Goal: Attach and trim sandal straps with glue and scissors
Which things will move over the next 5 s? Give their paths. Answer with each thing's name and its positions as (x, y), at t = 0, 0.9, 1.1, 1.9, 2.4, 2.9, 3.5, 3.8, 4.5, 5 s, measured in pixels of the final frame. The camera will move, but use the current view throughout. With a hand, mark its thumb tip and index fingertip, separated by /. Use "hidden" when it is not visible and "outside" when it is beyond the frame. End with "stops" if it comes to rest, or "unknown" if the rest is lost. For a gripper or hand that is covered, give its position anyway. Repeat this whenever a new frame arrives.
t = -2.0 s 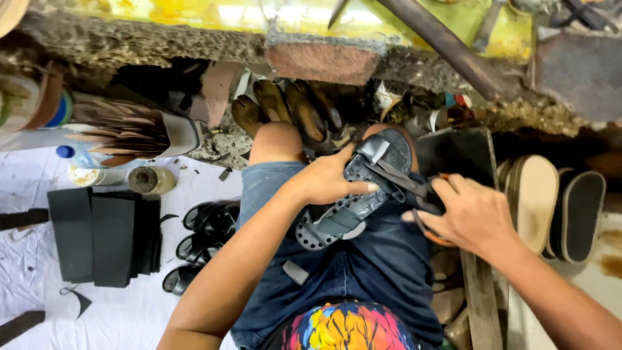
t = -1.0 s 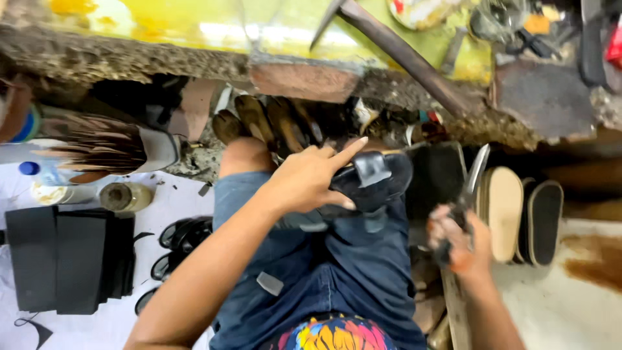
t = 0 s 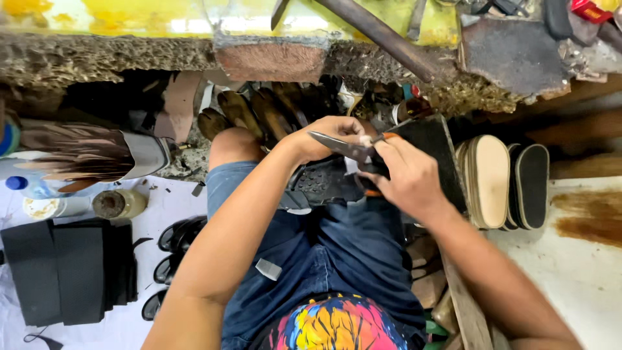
black strapped sandal on a shoe last: (330, 182) (326, 193) (318, 193) (321, 201) (323, 198) (342, 185) (337, 181) (333, 173) (343, 179) (329, 178)
orange and black handled scissors: (364, 156) (446, 242) (423, 203) (428, 200) (435, 212) (414, 169) (405, 159) (406, 159) (412, 163) (391, 193)
left hand: (370, 139)/(368, 141) (374, 178)/(364, 175) (371, 183)/(364, 180) (378, 190)/(369, 186) (380, 186)/(362, 178) (346, 157)/(346, 147) (352, 167)/(354, 164) (355, 209)/(345, 202) (312, 171)/(308, 157) (331, 183)/(330, 174)
right hand: (359, 169)/(375, 145) (453, 256)/(436, 259) (436, 200)/(421, 229) (433, 194)/(436, 226) (444, 231)/(453, 232) (388, 187)/(396, 178) (382, 174)/(389, 173) (383, 172)/(390, 175) (386, 169)/(393, 170) (385, 194)/(373, 206)

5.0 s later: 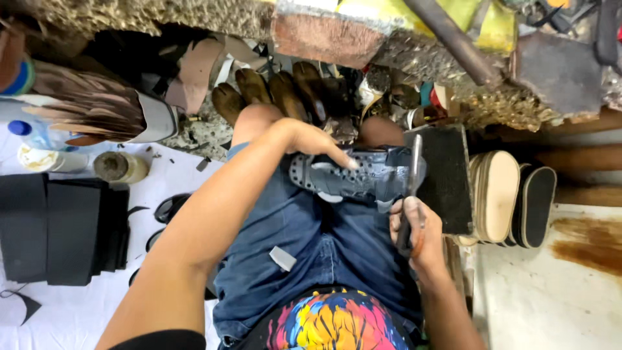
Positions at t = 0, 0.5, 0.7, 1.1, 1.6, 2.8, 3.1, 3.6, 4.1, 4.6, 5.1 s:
black strapped sandal on a shoe last: (357, 175) (368, 153) (366, 152) (362, 152) (363, 155) (368, 153) (365, 151) (349, 139) (349, 142) (330, 161) (321, 158)
orange and black handled scissors: (411, 199) (399, 253) (390, 248) (374, 229) (371, 227) (395, 224) (433, 220) (428, 131) (428, 136) (439, 191) (373, 163)
left hand: (362, 181)/(355, 171) (345, 155)/(343, 146) (325, 147)/(348, 177) (322, 150)/(343, 176) (320, 153)/(340, 174) (339, 142)/(345, 139) (341, 133)/(345, 131) (305, 153)/(301, 125) (310, 116)/(309, 116) (313, 146)/(312, 140) (305, 156)/(298, 155)
right hand: (406, 199)/(391, 209) (416, 261)/(380, 276) (412, 243)/(372, 278) (396, 221)/(356, 256) (392, 217)/(353, 252) (381, 248)/(419, 235) (422, 236)/(426, 223) (393, 147)/(411, 145) (391, 149)/(412, 147) (439, 209)/(444, 192) (378, 174)/(400, 195)

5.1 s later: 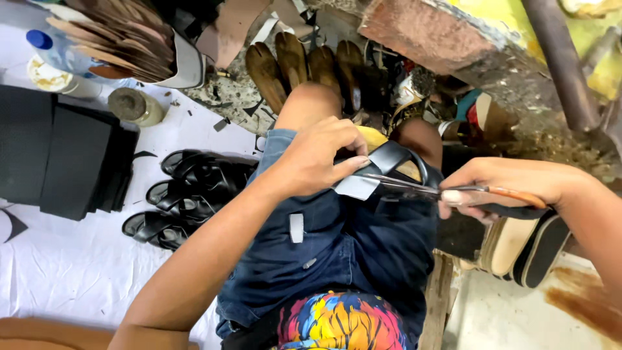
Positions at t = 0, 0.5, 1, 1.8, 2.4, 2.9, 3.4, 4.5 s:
black strapped sandal on a shoe last: (382, 167) (392, 169) (388, 167) (399, 167) (394, 166) (410, 182) (390, 172) (201, 158)
orange and black handled scissors: (452, 194) (459, 194) (459, 192) (520, 187) (469, 175) (576, 142) outside outside
left hand: (365, 160)/(358, 157) (376, 163)/(371, 162) (378, 161)/(371, 161) (396, 134)/(387, 133) (402, 148)/(417, 105) (377, 100)/(388, 137) (351, 72)/(370, 121) (186, 132)/(221, 103)
right hand: (439, 200)/(451, 225) (460, 195)/(460, 228) (459, 206)/(462, 222) (481, 208)/(493, 188) (441, 183)/(453, 174) (511, 139)/(555, 119) outside (282, 223)/(279, 182)

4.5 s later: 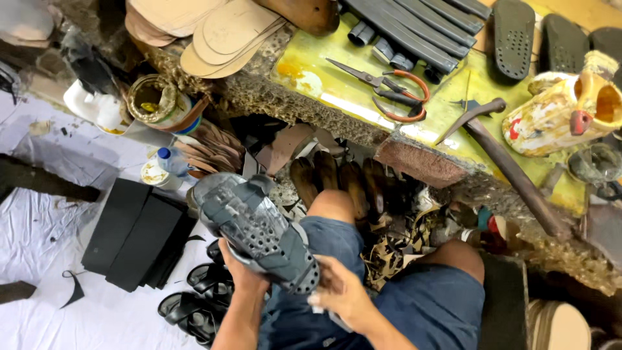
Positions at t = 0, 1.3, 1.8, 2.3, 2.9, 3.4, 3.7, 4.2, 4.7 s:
black strapped sandal on a shoe last: (258, 233) (308, 206) (391, 250) (398, 264) (387, 266) (395, 255) (398, 250) (389, 251) (392, 248)
wooden glue brush with red tip: hidden hidden hidden hidden outside outside outside (428, 224) (429, 230)
left hand: (254, 212)/(277, 196) (266, 197)/(280, 188) (367, 254)/(371, 227) (368, 226)/(380, 217) (351, 239)/(358, 228) (365, 205)/(385, 203) (374, 206)/(399, 202) (369, 214)/(398, 207) (369, 209)/(400, 206)
right hand: (312, 294)/(312, 260) (327, 279)/(358, 212) (456, 277)/(469, 274) (615, 205)/(615, 187) outside outside outside (410, 228)/(420, 230) (409, 235)/(416, 234)

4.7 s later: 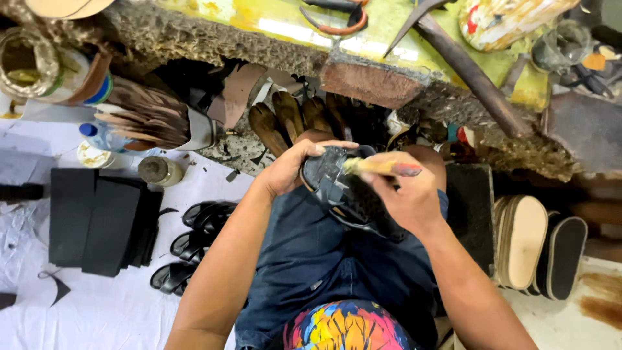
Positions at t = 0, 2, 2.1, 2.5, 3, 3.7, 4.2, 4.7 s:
black strapped sandal on a shoe last: (350, 192) (334, 203) (337, 203) (335, 205) (331, 203) (325, 212) (355, 217) (381, 197)
wooden glue brush with red tip: (382, 167) (449, 171) (395, 183) (363, 179) (352, 164) (418, 215) outside outside
left hand: (319, 157)/(353, 147) (296, 171)/(325, 159) (302, 170)/(329, 153) (302, 171)/(325, 155) (297, 172)/(323, 155) (273, 195)/(292, 158) (297, 184)/(321, 146) (335, 163)/(346, 152)
right hand: (363, 176)/(369, 175) (432, 177)/(465, 162) (368, 186)/(378, 168) (347, 176)/(355, 167) (338, 174)/(346, 159) (390, 214)/(396, 203) outside outside

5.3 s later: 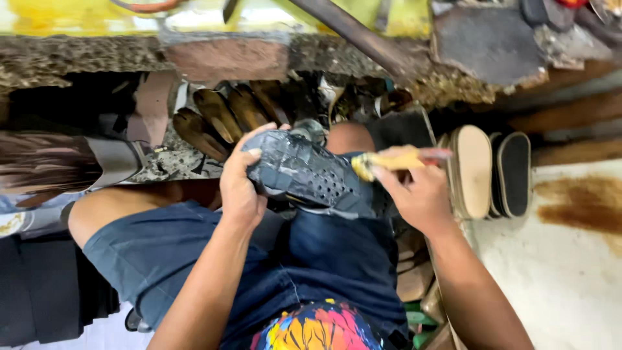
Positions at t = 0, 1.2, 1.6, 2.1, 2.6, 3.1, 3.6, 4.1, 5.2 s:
black strapped sandal on a shoe last: (311, 176) (318, 174) (314, 172) (317, 175) (320, 174) (319, 172) (304, 168) (290, 195) (283, 203)
wooden glue brush with red tip: (398, 160) (395, 172) (398, 174) (447, 161) (440, 154) (428, 165) (500, 164) outside (288, 131)
left hand: (258, 155)/(270, 124) (271, 158)/(281, 128) (262, 154)/(271, 129) (261, 158)/(269, 129) (267, 156)/(277, 128) (278, 150)/(274, 129) (242, 146)/(258, 142) (279, 102)/(290, 118) (252, 178)/(245, 144)
right hand: (375, 163)/(386, 160) (376, 175)/(379, 171) (384, 165)/(385, 160) (412, 162)/(416, 159) (414, 166)/(427, 160) (413, 168)/(420, 164) (473, 167)/(481, 155) outside (275, 156)/(284, 138)

